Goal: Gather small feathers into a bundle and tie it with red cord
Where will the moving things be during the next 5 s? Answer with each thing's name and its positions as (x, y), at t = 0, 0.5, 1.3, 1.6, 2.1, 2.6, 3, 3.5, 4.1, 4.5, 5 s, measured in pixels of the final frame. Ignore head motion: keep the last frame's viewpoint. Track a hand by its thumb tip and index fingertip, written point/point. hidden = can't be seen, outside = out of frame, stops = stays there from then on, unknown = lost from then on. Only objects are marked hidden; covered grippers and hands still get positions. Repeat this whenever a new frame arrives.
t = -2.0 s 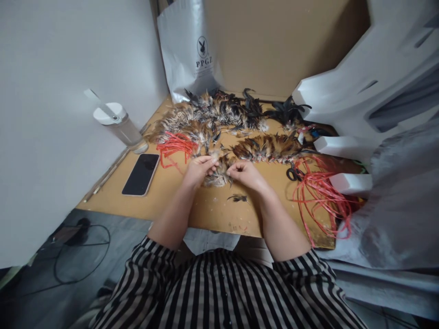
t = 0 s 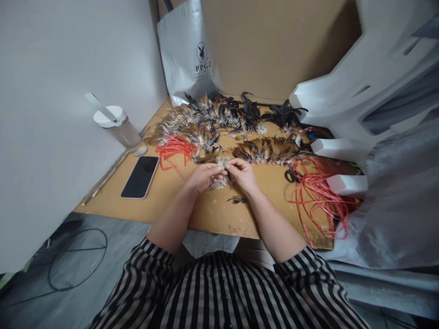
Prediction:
small brown feather bundle: (217, 161) (216, 160) (208, 152) (208, 153) (207, 153) (206, 153) (206, 152) (212, 156) (218, 160) stops
left hand: (223, 168)/(225, 170) (225, 170)/(224, 171) (214, 161)/(214, 163) (215, 161)/(213, 163) (214, 160)/(212, 161) (213, 160)/(211, 160) (212, 160)/(211, 161) (219, 165)/(217, 167) (225, 171)/(223, 173) (223, 170)/(220, 172) (220, 167)/(218, 168)
right hand: (227, 166)/(227, 167) (225, 167)/(226, 168) (219, 178)/(216, 177) (219, 183)/(216, 184) (219, 183)/(214, 182) (218, 183)/(214, 182) (221, 177)/(223, 177) (231, 164)/(235, 166) (226, 165)/(230, 168) stops

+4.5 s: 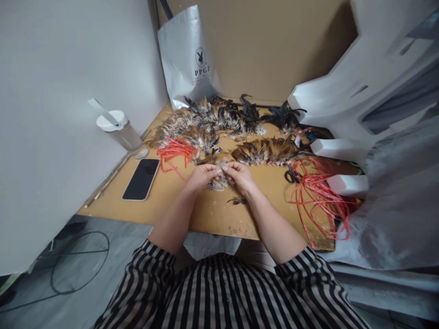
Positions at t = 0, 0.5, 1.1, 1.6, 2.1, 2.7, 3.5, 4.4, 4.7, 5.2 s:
small brown feather bundle: (217, 162) (216, 160) (217, 162) (218, 162) (218, 161) (215, 161) (195, 147) (219, 160) stops
left hand: (222, 171)/(220, 174) (220, 168)/(218, 170) (222, 169)/(220, 170) (222, 170)/(221, 172) (223, 173)/(222, 175) (219, 168)/(217, 170) (199, 156)/(197, 158) (222, 169)/(219, 171) stops

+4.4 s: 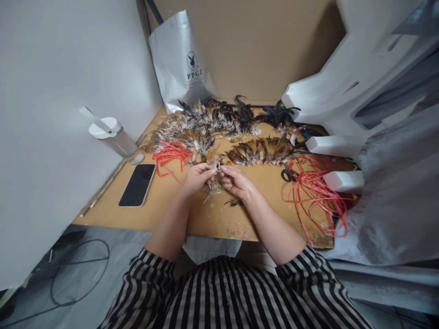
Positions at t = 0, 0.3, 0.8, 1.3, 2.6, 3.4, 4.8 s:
right hand: (222, 169)/(222, 171) (221, 170)/(221, 171) (220, 171)/(221, 169) (219, 171)/(222, 169) (216, 174)/(216, 165) (217, 174)/(215, 169) (217, 201)/(216, 203)

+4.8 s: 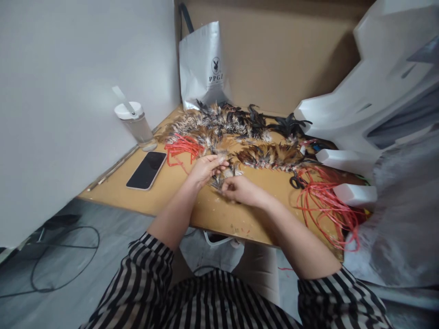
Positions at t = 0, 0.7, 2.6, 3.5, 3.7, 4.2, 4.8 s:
small brown feather bundle: (221, 155) (227, 163) (225, 157) (216, 147) (215, 145) (216, 146) (225, 157)
left hand: (225, 160)/(226, 161) (229, 168)/(230, 170) (232, 166)/(231, 168) (223, 157)/(223, 159) (220, 155)/(221, 157) (221, 156)/(221, 157) (231, 167)/(231, 169)
right hand: (225, 193)/(224, 195) (241, 170)/(240, 170) (230, 162)/(232, 165) (229, 167)/(229, 168) (224, 179)/(228, 184) (223, 183)/(222, 185) (234, 163)/(235, 166)

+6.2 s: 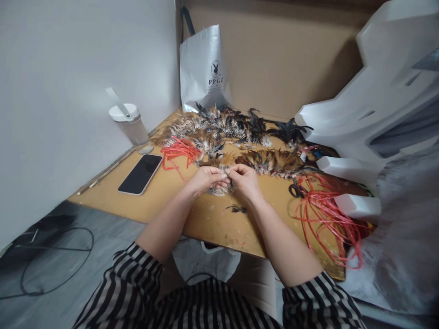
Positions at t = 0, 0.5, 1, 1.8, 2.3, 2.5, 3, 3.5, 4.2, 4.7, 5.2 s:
small brown feather bundle: (220, 164) (209, 149) (209, 149) (220, 163) stops
left hand: (229, 177)/(228, 179) (214, 160)/(214, 162) (214, 160)/(214, 162) (224, 171)/(224, 172) (225, 173)/(224, 174) (225, 173)/(223, 174) (225, 172)/(224, 174) (226, 174)/(225, 176) (223, 171)/(223, 170) stops
right hand: (227, 170)/(228, 173) (216, 179)/(218, 182) (216, 183)/(216, 185) (229, 168)/(232, 172) (225, 170)/(226, 172) (225, 172)/(226, 172) (225, 172)/(226, 174) (226, 173)/(229, 174) (226, 172)/(228, 172) (226, 172)/(227, 166) (228, 168)/(233, 175)

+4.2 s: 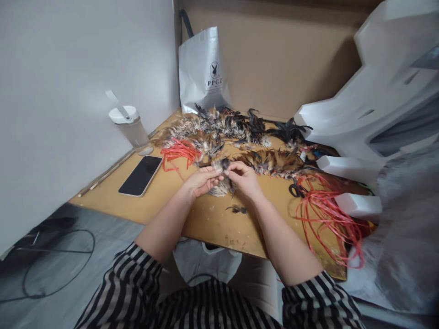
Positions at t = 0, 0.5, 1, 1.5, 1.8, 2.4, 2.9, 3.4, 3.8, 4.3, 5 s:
small brown feather bundle: (220, 164) (219, 164) (220, 164) (220, 164) (220, 164) (221, 163) (219, 159) (217, 158) (221, 159) (223, 164) (209, 150)
left hand: (222, 172)/(223, 171) (224, 172)/(223, 172) (224, 172)/(224, 171) (226, 173)/(225, 174) (227, 174)/(226, 176) (228, 175)/(227, 178) (224, 170)/(224, 171) (223, 170)/(223, 169) (227, 172)/(226, 173) (230, 178)/(231, 180) (213, 161)/(214, 161)
right hand: (226, 172)/(227, 173) (226, 173)/(227, 167) (227, 169)/(232, 175) (226, 170)/(230, 175) (226, 170)/(231, 174) (226, 171)/(230, 173) (226, 170)/(227, 167) (224, 171)/(226, 173) (229, 168)/(229, 166) (227, 171)/(226, 174) (221, 187)/(220, 189)

